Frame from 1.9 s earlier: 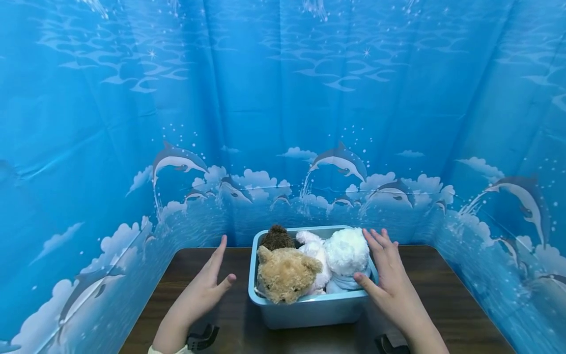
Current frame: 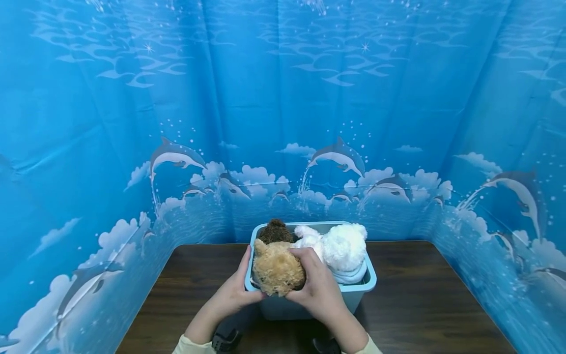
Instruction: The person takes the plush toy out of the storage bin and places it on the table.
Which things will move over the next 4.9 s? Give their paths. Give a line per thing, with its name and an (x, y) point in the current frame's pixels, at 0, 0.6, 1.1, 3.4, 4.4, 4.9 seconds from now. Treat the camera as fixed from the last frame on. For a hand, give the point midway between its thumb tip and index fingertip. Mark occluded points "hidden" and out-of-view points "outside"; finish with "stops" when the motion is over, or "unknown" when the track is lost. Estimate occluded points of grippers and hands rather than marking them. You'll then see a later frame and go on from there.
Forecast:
tan teddy bear in pink shirt: (279, 268) (281, 264) (277, 265) hidden (441, 236) (431, 247)

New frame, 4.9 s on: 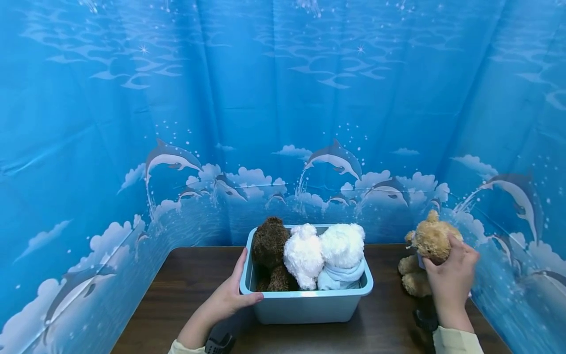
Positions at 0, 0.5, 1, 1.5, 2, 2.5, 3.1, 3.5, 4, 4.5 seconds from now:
tan teddy bear in pink shirt: (428, 250) (439, 252) (446, 255) (438, 256) (438, 256) (438, 257) (437, 268) stops
right hand: (433, 246) (455, 253) (454, 258) (443, 269) (443, 267) (447, 267) (456, 238) (450, 222) (370, 210) (320, 223)

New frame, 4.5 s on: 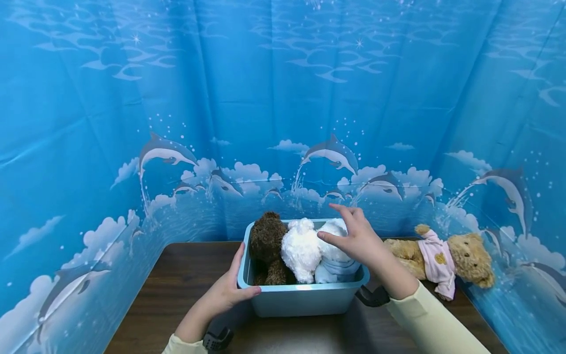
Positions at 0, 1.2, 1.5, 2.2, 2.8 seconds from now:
white teddy bear in blue shirt: (336, 256) (332, 251) (333, 246) (357, 236) (371, 233)
right hand: (318, 218) (321, 240) (322, 239) (346, 231) (370, 225)

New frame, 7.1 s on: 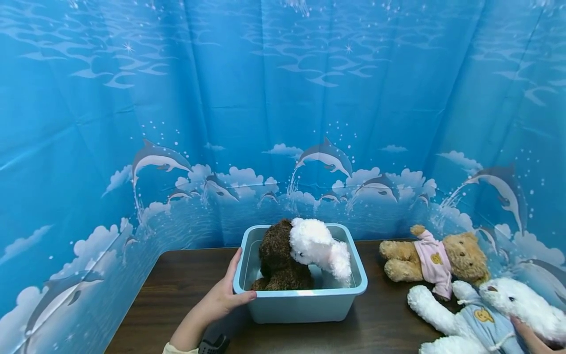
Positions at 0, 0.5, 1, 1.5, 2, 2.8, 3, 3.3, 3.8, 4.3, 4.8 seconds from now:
small white plush toy: (318, 249) (318, 249) (318, 249) (318, 249) (318, 249) (308, 243) (306, 242) (306, 242) (308, 241) (321, 222) (364, 210)

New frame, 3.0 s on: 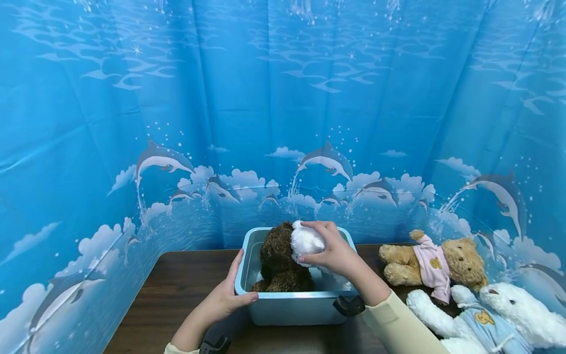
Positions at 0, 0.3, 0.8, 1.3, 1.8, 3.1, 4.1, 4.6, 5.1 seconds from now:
small white plush toy: (308, 244) (307, 244) (310, 242) (325, 223) (368, 210) (398, 237) (387, 251) (383, 246) (383, 246)
right hand: (293, 240) (295, 243) (300, 240) (317, 224) (370, 212) (399, 224) (395, 235) (398, 232) (368, 209)

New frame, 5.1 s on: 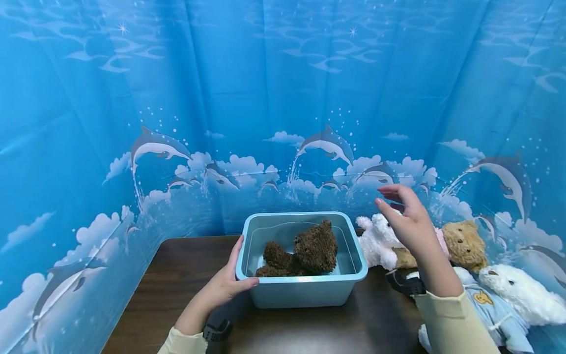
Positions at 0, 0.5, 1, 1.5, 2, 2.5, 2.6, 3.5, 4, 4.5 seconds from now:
dark brown teddy bear: (302, 255) (302, 255) (295, 259) (296, 259) (308, 249) (321, 231) (328, 231) (421, 239) (443, 265) hidden
right hand: (369, 196) (300, 222) (293, 251) (299, 249) (312, 226) (339, 209) (347, 208) (460, 227) (471, 246) unknown

